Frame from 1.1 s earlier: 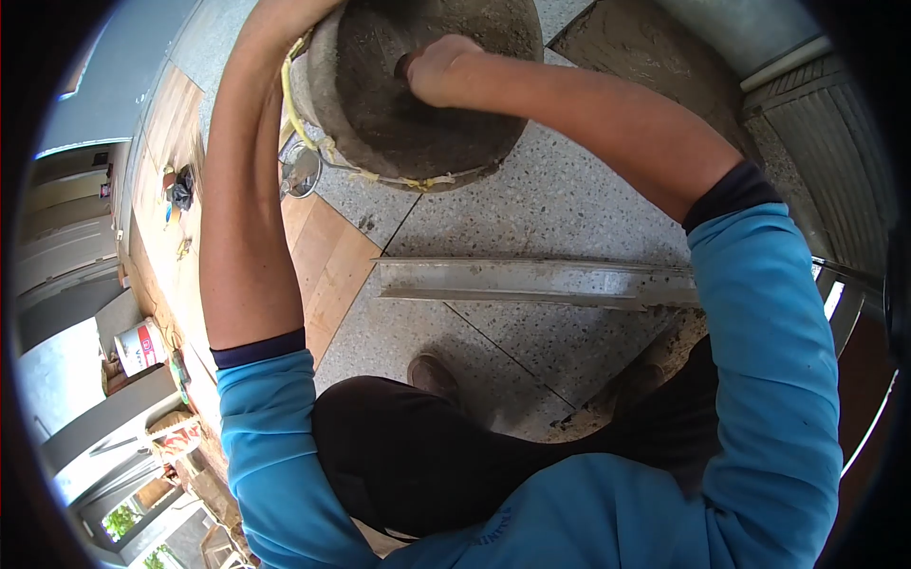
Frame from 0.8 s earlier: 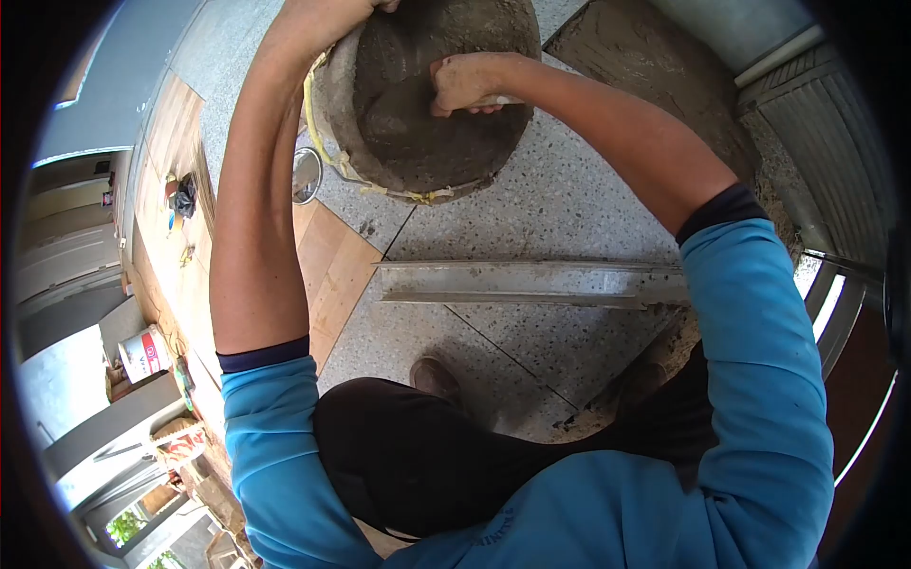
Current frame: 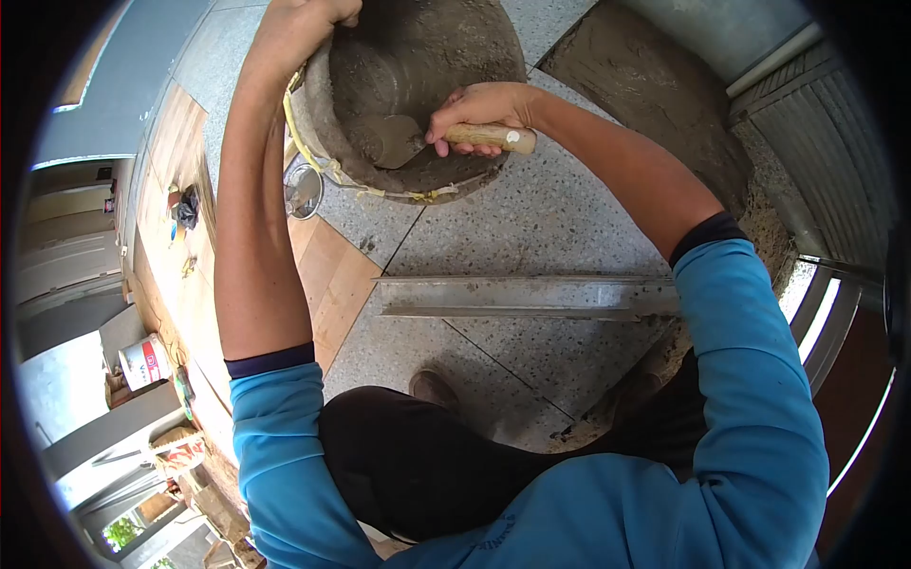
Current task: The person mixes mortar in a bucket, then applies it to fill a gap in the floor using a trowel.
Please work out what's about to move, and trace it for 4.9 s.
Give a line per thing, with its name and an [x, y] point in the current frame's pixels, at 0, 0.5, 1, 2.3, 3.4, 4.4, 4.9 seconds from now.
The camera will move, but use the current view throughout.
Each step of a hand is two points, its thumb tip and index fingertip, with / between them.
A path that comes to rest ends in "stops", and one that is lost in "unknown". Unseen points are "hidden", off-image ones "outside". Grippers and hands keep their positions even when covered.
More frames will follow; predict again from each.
mortar-coated bucket with yellow handle: [407, 91] [400, 71] [399, 76] [377, 105] [382, 99] [400, 113] [413, 115]
wooden-handled trowel: [430, 138] [617, 74] [710, 93] [414, 82] [391, 34] [409, 62] [403, 124]
left hand: [343, 9]/[342, 12] [310, 10]/[305, 21] [306, 9]/[301, 19] [298, 25]/[290, 28] [320, 9]/[317, 16] [361, 8]/[356, 16] [390, 11]/[382, 21]
right hand: [431, 139]/[448, 152] [638, 85]/[644, 104] [711, 110]/[719, 115] [437, 94]/[440, 91] [420, 77]/[422, 70] [447, 103]/[435, 92] [426, 148]/[430, 142]

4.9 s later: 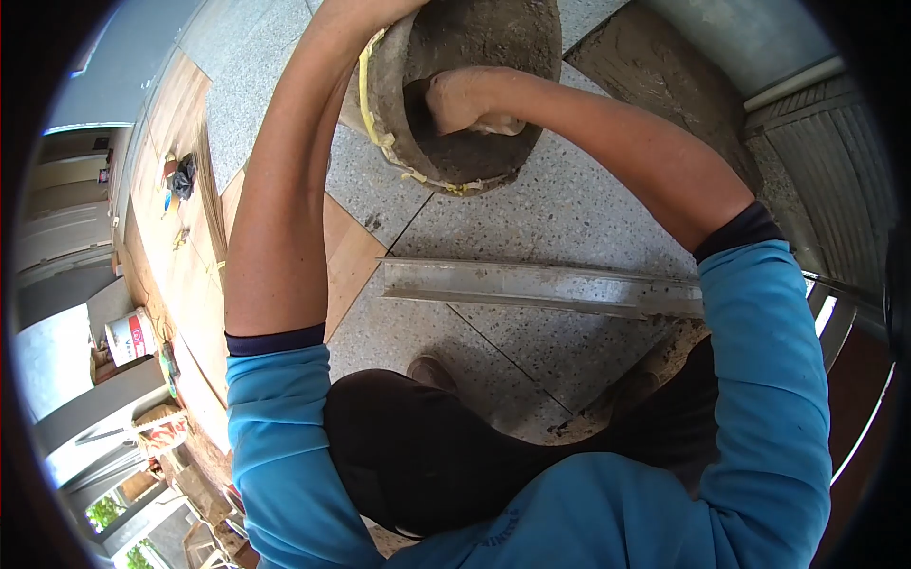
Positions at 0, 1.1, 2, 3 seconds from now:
mortar-coated bucket with yellow handle: [455, 85] [426, 56] [426, 74] [438, 58]
wooden-handled trowel: [427, 100] [620, 67] [464, 48] [427, 109]
right hand: [449, 125]/[453, 121] [645, 78]/[642, 101] [489, 84]/[495, 79] [427, 119]/[435, 130]

